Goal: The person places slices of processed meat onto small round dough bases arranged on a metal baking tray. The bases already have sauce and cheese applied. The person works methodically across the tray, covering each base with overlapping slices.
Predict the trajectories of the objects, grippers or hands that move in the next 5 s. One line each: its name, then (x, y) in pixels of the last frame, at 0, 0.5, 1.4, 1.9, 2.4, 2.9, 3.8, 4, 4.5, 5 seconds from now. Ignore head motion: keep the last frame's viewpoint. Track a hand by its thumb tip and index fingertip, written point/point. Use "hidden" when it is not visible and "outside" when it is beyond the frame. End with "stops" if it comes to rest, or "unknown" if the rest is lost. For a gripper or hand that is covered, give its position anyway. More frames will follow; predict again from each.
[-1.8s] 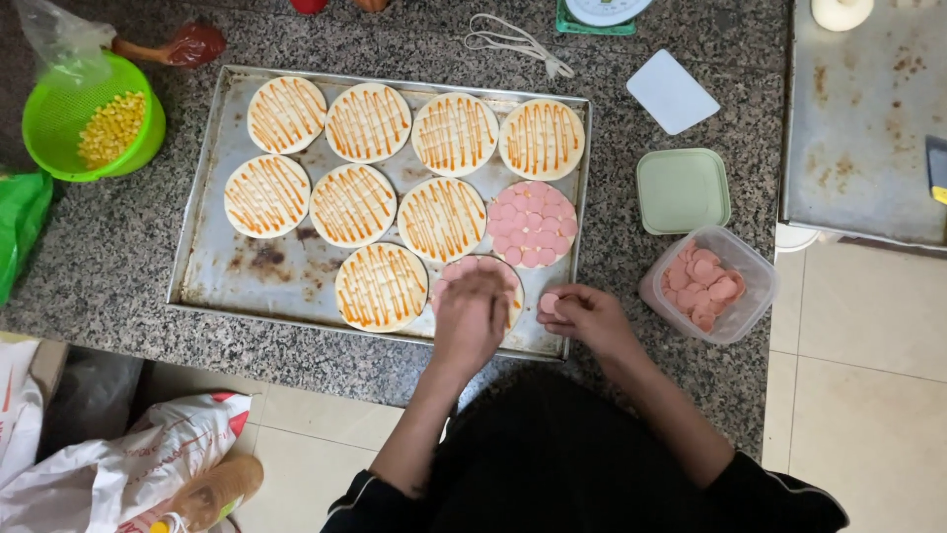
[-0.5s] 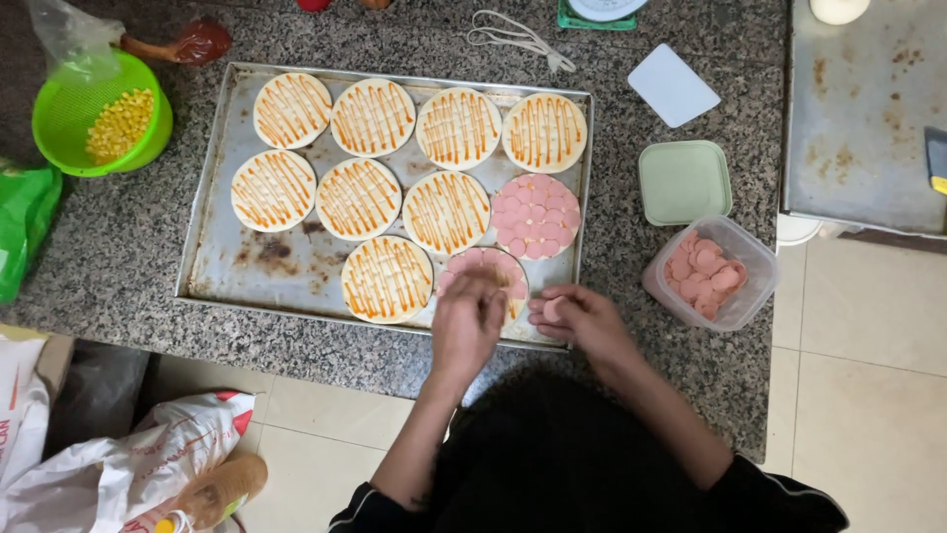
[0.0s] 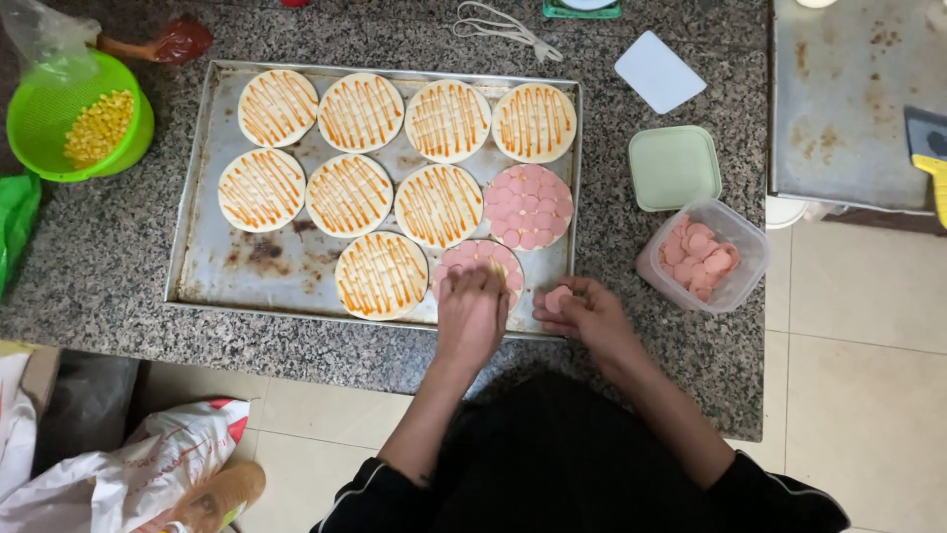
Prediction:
small stack of pink meat slices: (558, 299) (540, 304) (539, 303) (533, 306) (506, 295) hidden hidden hidden hidden hidden
few pink meat slices: hidden hidden hidden hidden hidden hidden hidden hidden (704, 228) (550, 260)
left hand: (511, 296)/(501, 290) (520, 296)/(515, 292) (501, 316)/(492, 321) (498, 312)/(486, 309) (507, 294)/(504, 294) (499, 269)/(493, 270) (512, 270)/(501, 270) (525, 274)/(512, 277) (534, 277)/(527, 281) (548, 266)/(545, 259)
right hand: (560, 297)/(556, 284) (543, 301)/(538, 298) (539, 304)/(539, 293) (538, 301)/(532, 297) (538, 294)/(524, 291) (552, 274)/(535, 275) (701, 251)/(693, 231) (686, 272)/(692, 246) (705, 237)/(707, 221) (558, 266)/(554, 254)

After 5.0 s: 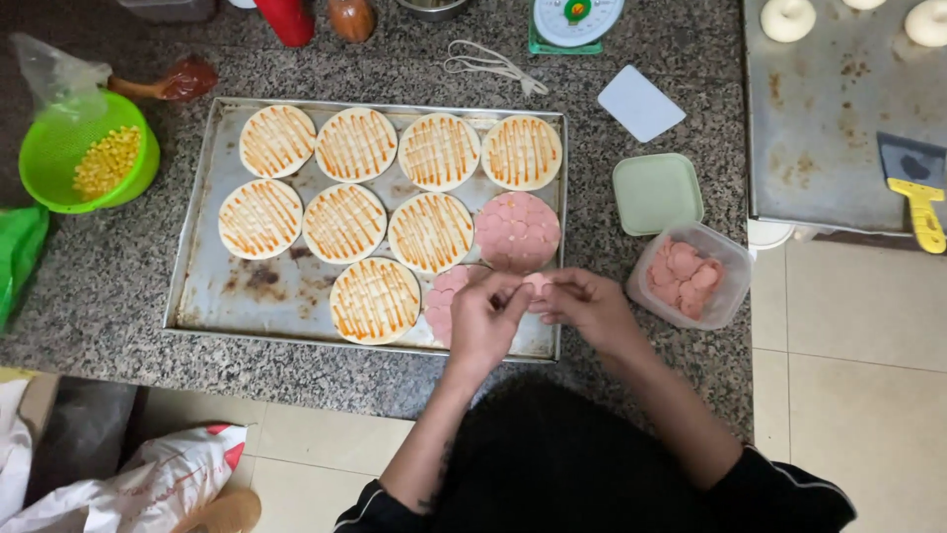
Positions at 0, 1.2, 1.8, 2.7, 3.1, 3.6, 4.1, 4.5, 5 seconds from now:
clear plastic tub of meat slices: (690, 275) (690, 275) (690, 275) (690, 275) (681, 280) (627, 301) stops
few pink meat slices: (536, 284) (524, 309) (516, 321) hidden hidden hidden hidden hidden hidden
small stack of pink meat slices: hidden hidden hidden hidden hidden hidden hidden (611, 264) (648, 276)
left hand: (533, 290)/(530, 283) (490, 303)/(478, 294) (476, 314)/(473, 315) (420, 285)/(417, 293) (447, 302)/(443, 299) (544, 312)/(540, 291) (589, 291)/(581, 264) (587, 293)/(582, 275) (606, 287)/(606, 274)
right hand: (543, 290)/(541, 277) (528, 309)/(528, 305) (517, 313)/(512, 307) (596, 273)/(593, 269) (646, 328)/(649, 314) (643, 300)/(640, 280) (589, 310)/(592, 280) (597, 306)/(596, 289) (639, 275)/(629, 267)

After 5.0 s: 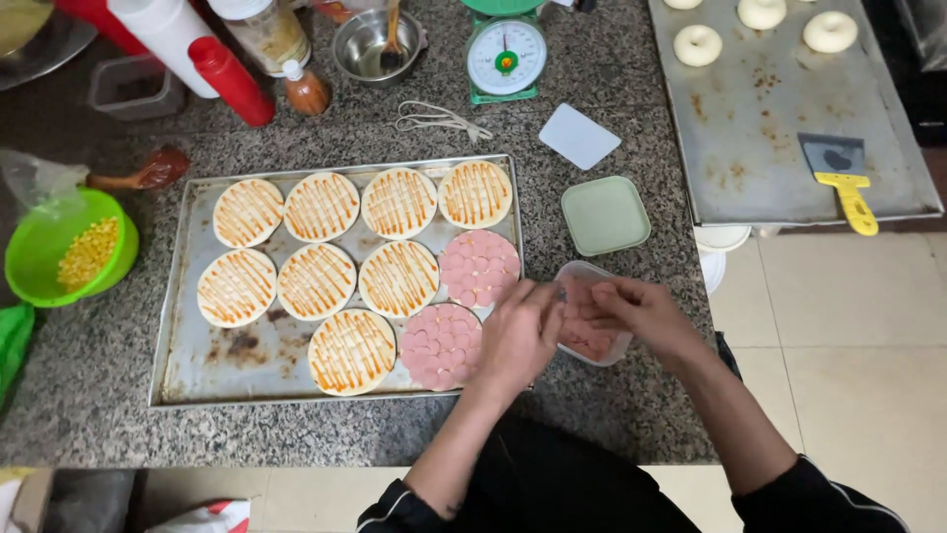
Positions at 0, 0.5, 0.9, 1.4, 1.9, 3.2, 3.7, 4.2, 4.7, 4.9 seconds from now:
small stack of pink meat slices: (599, 293) (452, 281) (402, 280) (431, 262) (430, 258) (422, 256) (411, 259) (423, 265) stops
left hand: (558, 309)/(558, 297) (446, 297)/(445, 281) (387, 278)/(390, 276) (398, 247)/(401, 250) (395, 240)/(388, 248) (391, 253)/(385, 257) (398, 251)/(397, 254) (383, 270)/(383, 272) (396, 274)/(389, 276) (394, 273)/(386, 272)
right hand: (589, 293)/(583, 287) (462, 288)/(450, 275) (407, 279)/(405, 276) (426, 255)/(429, 259) (427, 252)/(424, 250) (422, 252)/(423, 255) (416, 257)/(419, 262) (417, 263)/(414, 259) (423, 265)/(425, 262) (422, 264)/(424, 265)

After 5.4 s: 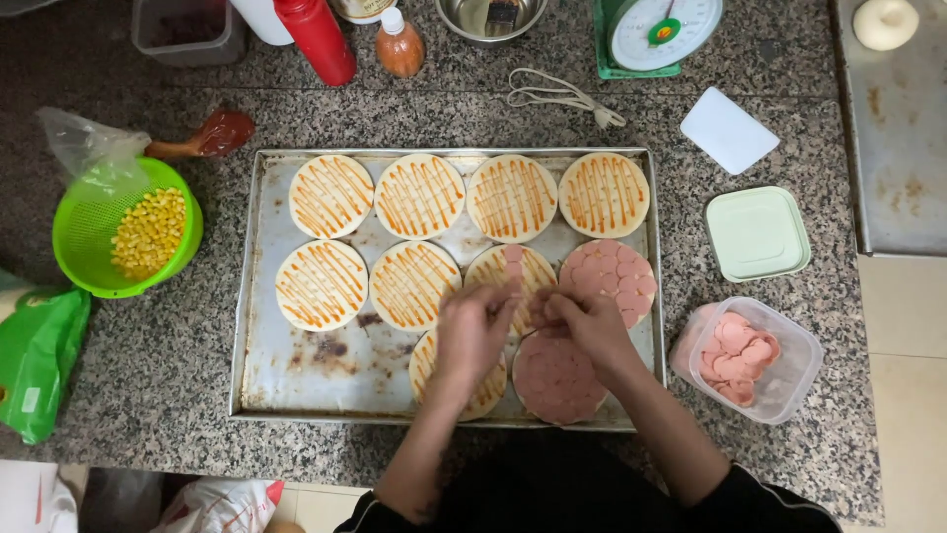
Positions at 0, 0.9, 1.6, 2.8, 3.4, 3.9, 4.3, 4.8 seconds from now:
handful of pink meat slices: hidden hidden hidden hidden hidden (729, 340) (768, 344) (746, 346)
left hand: (520, 303)/(515, 301) (514, 306)/(503, 311) (494, 317)/(489, 320) (530, 319)/(522, 320) (724, 364)/(695, 318) (713, 357)/(700, 323) (714, 364)/(705, 333) (740, 359)/(728, 340)
right hand: (546, 297)/(538, 293) (560, 301)/(559, 302) (562, 303)/(548, 302) (731, 298)/(714, 293) (721, 382)/(706, 337) (733, 367)/(719, 345) (765, 360)/(750, 337) (769, 335)/(736, 346)

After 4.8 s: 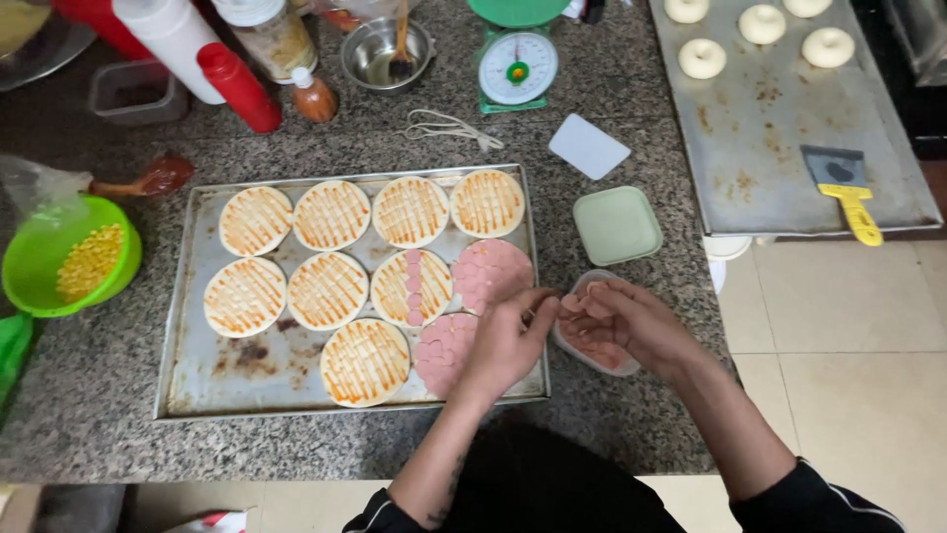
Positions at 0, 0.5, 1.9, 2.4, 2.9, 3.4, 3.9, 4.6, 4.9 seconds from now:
handful of pink meat slices: (580, 301) (475, 293) (436, 266) (414, 267) (416, 265) (422, 267) (408, 263) (414, 270) (415, 269)
left hand: (560, 304)/(559, 294) (424, 297)/(425, 293) (394, 255)/(388, 257) (396, 267)/(397, 264) (388, 268)/(385, 274) (378, 260)/(372, 261) (395, 264)/(392, 255) (379, 277)/(378, 279) (380, 277)/(372, 279)
right hand: (592, 288)/(576, 303) (473, 278)/(464, 294) (433, 252)/(433, 257) (411, 259)/(417, 264) stops

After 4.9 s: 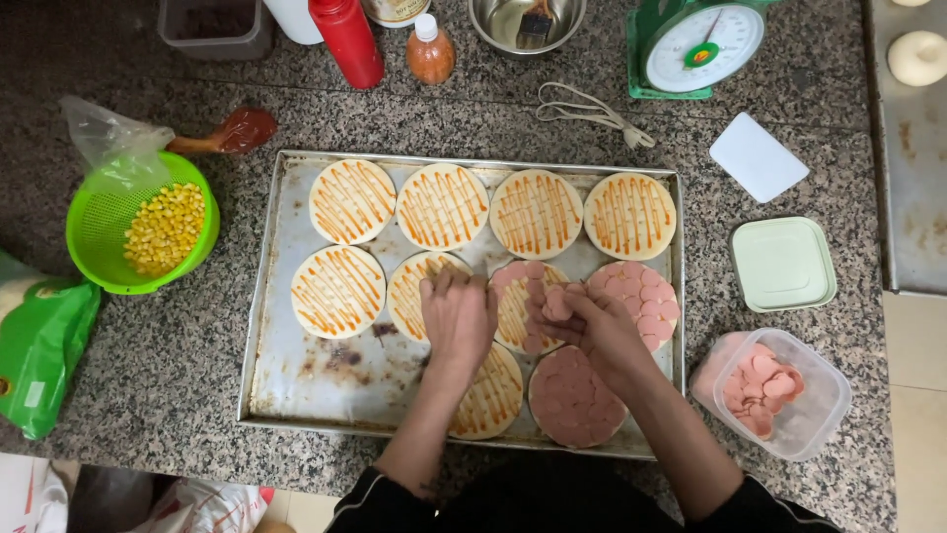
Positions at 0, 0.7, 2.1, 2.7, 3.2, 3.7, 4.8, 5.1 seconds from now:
handful of pink meat slices: (556, 302) (551, 305) (553, 316) (544, 324) (549, 331) (558, 331) (546, 341) (545, 346)
left hand: (494, 291)/(483, 292) (556, 326)/(552, 307) (488, 296)/(480, 307) (535, 336)/(532, 320) (487, 326)/(484, 333) (500, 329)/(492, 330) (526, 341)/(523, 336) (536, 346)/(539, 335)
right hand: (562, 290)/(553, 291) (557, 291)/(543, 293) (551, 308)/(549, 310) (532, 330)/(536, 331) (543, 325)/(550, 328) (552, 332)/(557, 335) (545, 339)/(537, 330) (541, 347)/(531, 333)

